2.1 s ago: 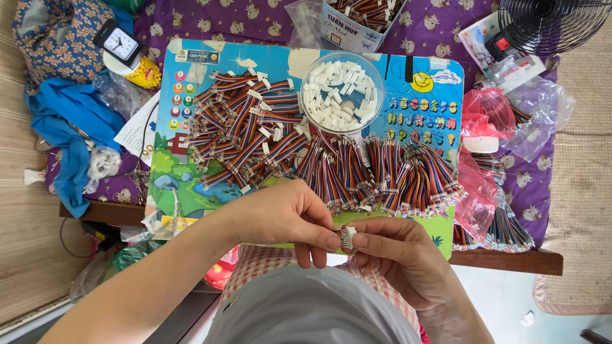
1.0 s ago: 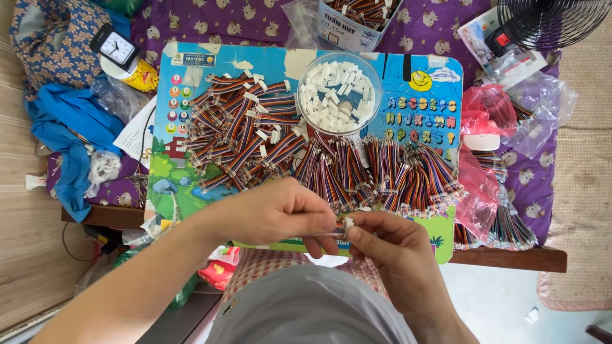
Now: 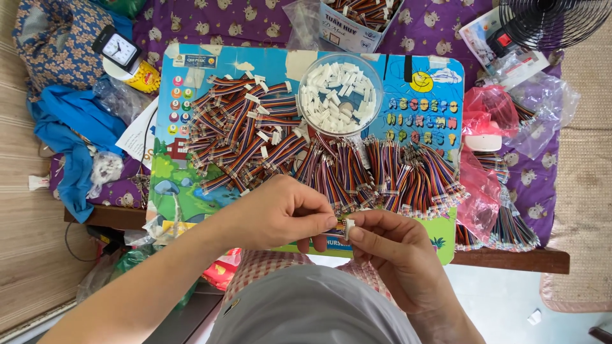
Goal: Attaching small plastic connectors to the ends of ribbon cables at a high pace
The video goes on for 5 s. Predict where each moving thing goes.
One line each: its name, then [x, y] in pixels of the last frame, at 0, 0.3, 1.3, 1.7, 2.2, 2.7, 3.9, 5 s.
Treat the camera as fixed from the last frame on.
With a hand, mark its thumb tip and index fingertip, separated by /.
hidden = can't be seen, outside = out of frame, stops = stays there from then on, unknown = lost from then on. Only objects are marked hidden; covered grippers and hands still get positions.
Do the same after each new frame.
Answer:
multicolored ribbon cable: [330, 230] [331, 231] [331, 222] [331, 230] [326, 229] [326, 237] [322, 226] [251, 124]
white plastic connector: [349, 228] [345, 226] [351, 222] [348, 230] [349, 229] [349, 233] [343, 226] [266, 104]
left hand: [336, 224]/[326, 246] [334, 225]/[329, 242] [336, 220]/[329, 219] [334, 224]/[327, 229] [338, 223]/[324, 235] [336, 229]/[325, 232] [333, 228]/[318, 237] [350, 207]/[359, 201]
right hand: [354, 234]/[348, 221] [346, 234]/[344, 220] [354, 227]/[352, 217] [351, 237]/[348, 223] [351, 234]/[350, 221] [348, 237]/[345, 227] [343, 231]/[342, 226] [352, 210]/[347, 213]

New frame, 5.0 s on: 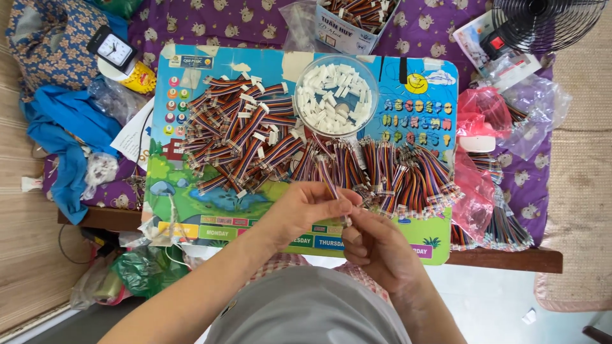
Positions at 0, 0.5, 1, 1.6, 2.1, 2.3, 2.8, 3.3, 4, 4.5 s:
multicolored ribbon cable: [331, 186] [343, 184] [338, 198] [328, 217] [326, 235] [327, 236] [330, 245] [320, 245] [324, 238] [325, 230]
white plastic connector: hidden hidden hidden [369, 218] [355, 229] [356, 237] [352, 235] [354, 244] [352, 239] [350, 232]
left hand: [349, 207]/[358, 202] [356, 205]/[366, 200] [344, 182]/[360, 183] [351, 207]/[354, 219] [346, 244]/[348, 256] [345, 242]/[350, 251] [343, 251]/[346, 261] [338, 252]/[328, 263] [338, 252]/[331, 256] [347, 245]/[333, 260]
right hand: [351, 211]/[346, 214] [348, 217]/[356, 251] [347, 236]/[344, 247] [375, 217]/[360, 180] [358, 237]/[349, 210] [351, 242]/[348, 230] [359, 245]/[348, 226] [362, 251]/[351, 231] [360, 246]/[352, 232] [351, 242]/[347, 229]

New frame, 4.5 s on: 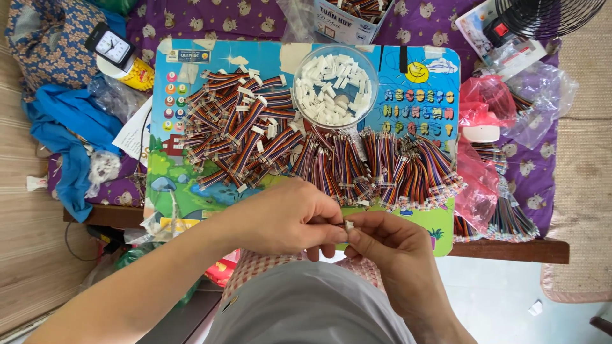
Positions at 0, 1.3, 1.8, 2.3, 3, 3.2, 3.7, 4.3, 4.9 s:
multicolored ribbon cable: [323, 225] [251, 123] stops
white plastic connector: [349, 226] [265, 103] stops
handful of white plastic connectors: hidden hidden hidden [359, 81] [356, 228] [365, 241] [382, 262] [375, 239] [378, 233]
multicolored ribbon cable: hidden hidden hidden hidden [326, 198] [336, 199] [348, 220] [344, 205] [347, 185]
left hand: [344, 238]/[330, 254] [248, 124]/[253, 109] [260, 122]/[264, 118] [333, 205]/[331, 188] [329, 196]/[320, 188] [340, 184]/[338, 178] [332, 162]/[334, 163] [334, 163]/[342, 168] [341, 187]/[366, 171]
right hand: [350, 235]/[346, 222] [300, 99]/[315, 82] [315, 96]/[321, 99] [363, 50]/[359, 61] [335, 204]/[339, 223] [337, 218]/[338, 229] [353, 246]/[364, 249] [350, 222]/[357, 234] [352, 199]/[355, 215]

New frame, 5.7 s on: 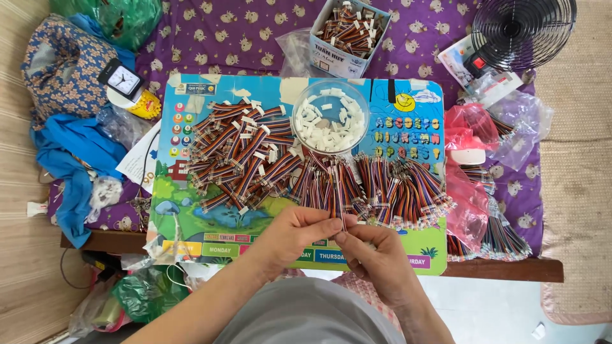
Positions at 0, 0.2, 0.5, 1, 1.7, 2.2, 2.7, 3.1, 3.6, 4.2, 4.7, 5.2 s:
handful of white plastic connectors: [363, 258] [361, 260] [364, 265] [369, 256] [376, 245] [376, 252] [371, 254] [366, 243] [362, 242] [372, 245] [372, 247] [366, 253]
multicolored ribbon cable: [338, 199] [339, 203] [331, 202] [330, 220] [316, 222] [322, 250] [316, 245] [318, 256] [319, 256] [299, 248] [306, 249] [310, 246]
left hand: [342, 225]/[354, 221] [340, 213]/[354, 215] [341, 202]/[352, 202] [337, 197]/[348, 199] [338, 220]/[342, 236] [341, 256]/[341, 268] [333, 249]/[339, 257] [331, 262]/[332, 271] [330, 260]/[328, 271] [323, 247]/[315, 258] [321, 253]/[314, 262] [323, 252]/[311, 264]
right hand: [338, 233]/[358, 261] [337, 233]/[361, 263] [338, 235]/[343, 257] [335, 259]/[325, 252] [383, 222]/[344, 205] [360, 230]/[357, 217] [347, 243]/[346, 231] [344, 253]/[338, 223] [337, 245]/[329, 231] [344, 246]/[335, 234] [345, 250]/[335, 238] [331, 255]/[329, 241]

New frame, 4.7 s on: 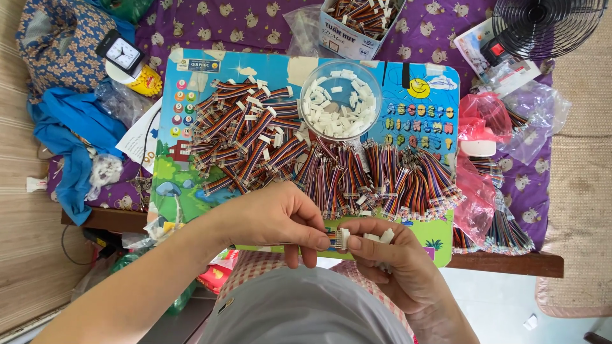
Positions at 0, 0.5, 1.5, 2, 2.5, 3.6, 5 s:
handful of white plastic connectors: [379, 241] [372, 247] [399, 248] hidden hidden [392, 254] [390, 246]
multicolored ribbon cable: [311, 240] [315, 240] [260, 155] [243, 152] stops
white plastic connector: [343, 239] [339, 241] [287, 155] [267, 162] stops
multicolored ribbon cable: hidden hidden hidden [337, 189] [337, 188] [351, 203] [333, 235]
left hand: [328, 246]/[320, 254] [329, 245]/[316, 257] [281, 157]/[264, 175] [333, 196]/[325, 208] [338, 202]/[332, 210] [366, 211]/[377, 214] [357, 243]/[355, 258]
right hand: [351, 243]/[341, 229] [336, 247]/[335, 233] [392, 219]/[385, 220] [347, 218]/[359, 242] [345, 213]/[345, 218] [363, 240]/[358, 251] [388, 225]/[370, 215]

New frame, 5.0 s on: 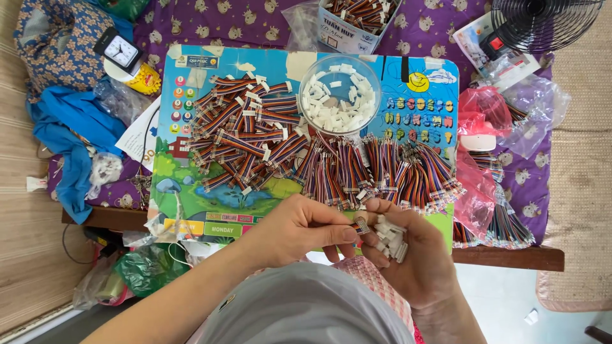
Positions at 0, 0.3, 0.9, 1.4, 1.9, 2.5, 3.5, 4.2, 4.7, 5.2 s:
handful of white plastic connectors: [390, 239] [380, 242] [371, 245] [371, 256] [376, 249] [375, 245] [372, 238] [365, 233] [377, 238] [375, 234]
multicolored ribbon cable: [333, 227] [332, 235] [328, 221] [325, 228] [305, 245] [314, 241] [317, 230] [318, 223] [274, 154] [258, 131]
white plastic connector: hidden hidden hidden [354, 226] [351, 244] [349, 240] [344, 230] [341, 224] [298, 153] [284, 137]
left hand: [356, 235]/[355, 250] [352, 244]/[357, 254] [346, 227]/[348, 237] [347, 238]/[345, 251] [336, 248]/[327, 260] [334, 248]/[325, 256] [335, 231]/[316, 251] [330, 224]/[315, 234] [288, 155]/[278, 173] [358, 187]/[335, 193]
right hand: [387, 218]/[369, 208] [371, 221]/[359, 207] [359, 224]/[354, 217] [356, 228]/[352, 227] [356, 249]/[348, 233] [354, 244]/[349, 234] [340, 234]/[339, 227] [342, 231]/[340, 223] [357, 223]/[357, 216] [369, 205]/[361, 206]

